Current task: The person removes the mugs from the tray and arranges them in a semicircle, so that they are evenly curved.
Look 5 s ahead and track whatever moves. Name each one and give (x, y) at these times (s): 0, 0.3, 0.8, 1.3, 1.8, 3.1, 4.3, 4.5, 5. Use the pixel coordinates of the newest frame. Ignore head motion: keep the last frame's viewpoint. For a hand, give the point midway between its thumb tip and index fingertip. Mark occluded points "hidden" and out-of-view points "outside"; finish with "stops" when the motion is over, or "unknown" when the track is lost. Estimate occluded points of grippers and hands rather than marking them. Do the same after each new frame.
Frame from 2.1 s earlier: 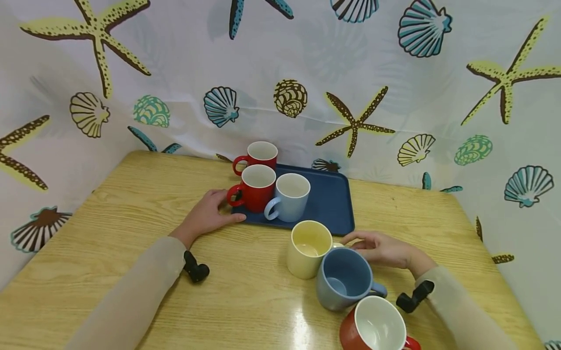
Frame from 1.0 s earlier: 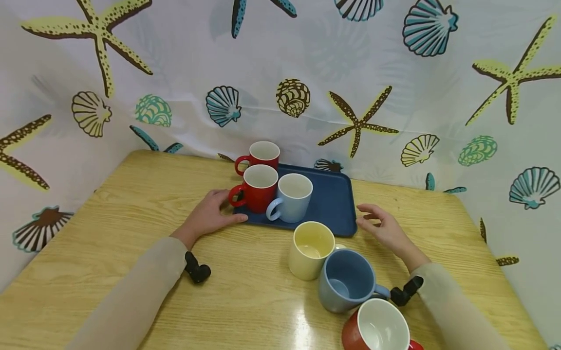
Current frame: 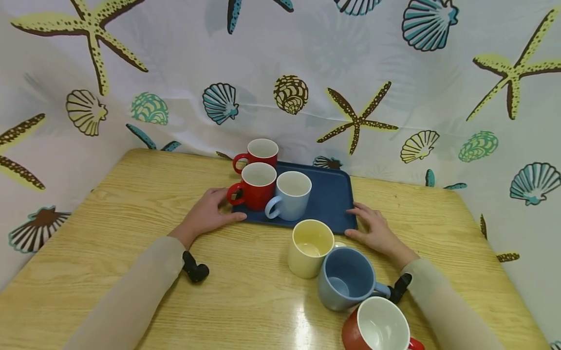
red mug with white interior: (258, 187) (258, 187) (258, 187) (258, 187) (259, 187) (254, 192) (252, 221) (257, 230) (267, 236)
left hand: (232, 200) (231, 200) (230, 199) (225, 188) (226, 190) (222, 193) (210, 222) (214, 229) (225, 233)

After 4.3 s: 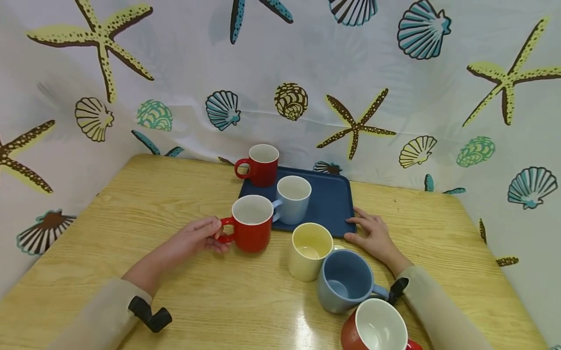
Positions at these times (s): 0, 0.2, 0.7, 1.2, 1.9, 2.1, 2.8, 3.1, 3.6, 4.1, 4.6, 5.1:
red mug with white interior: (252, 224) (258, 233) (268, 239) stops
light blue mug with white interior: (293, 200) (293, 200) (293, 200) (293, 200) (293, 200) (293, 200) (293, 200) (293, 200) (293, 200) (291, 199) (287, 199) (282, 200)
left hand: (212, 225) (216, 232) (227, 236) (228, 237) (228, 231) (227, 226) (251, 200) (258, 200) (265, 202) (262, 201) (254, 199) (247, 198)

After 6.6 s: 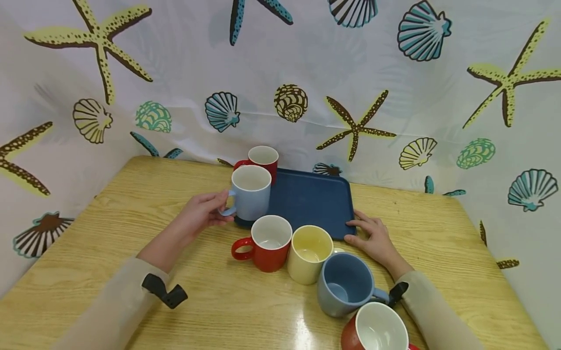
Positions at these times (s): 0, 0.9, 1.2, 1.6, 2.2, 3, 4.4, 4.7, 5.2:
light blue mug with white interior: (252, 193) (223, 213) (215, 223) (206, 246) (224, 277) (239, 272) stops
left hand: (218, 199) (189, 222) (180, 234) (167, 254) (183, 273) (200, 265) (219, 210) (220, 191) (225, 179)

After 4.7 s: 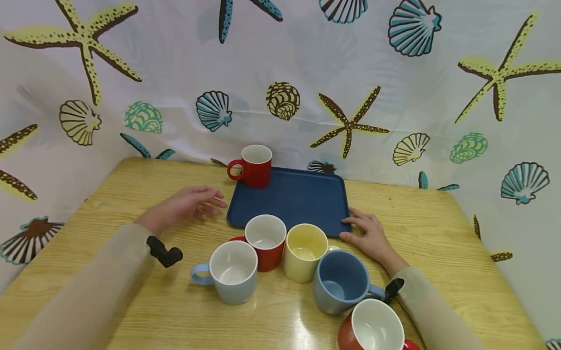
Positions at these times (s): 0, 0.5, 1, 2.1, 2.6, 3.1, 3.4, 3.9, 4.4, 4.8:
red mug with white interior: (256, 166) (256, 166) (256, 166) (256, 166) (256, 167) (253, 168) (249, 170) (244, 177) (232, 182) (219, 189)
left hand: (213, 191) (218, 179) (220, 170) (228, 166) (228, 168) (224, 170) (221, 173) (214, 179) (201, 187) (189, 194)

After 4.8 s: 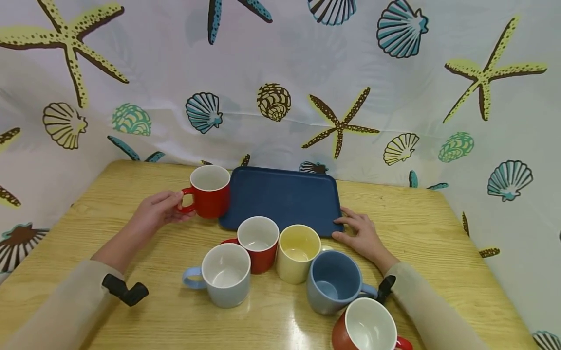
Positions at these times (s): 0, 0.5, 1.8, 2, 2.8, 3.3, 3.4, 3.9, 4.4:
red mug with white interior: (210, 192) (194, 208) (146, 259) (144, 271) (151, 304) (173, 309) (175, 308) stops
left hand: (179, 197) (163, 213) (113, 267) (107, 278) (110, 301) (133, 300) (133, 300) (134, 295) (136, 293)

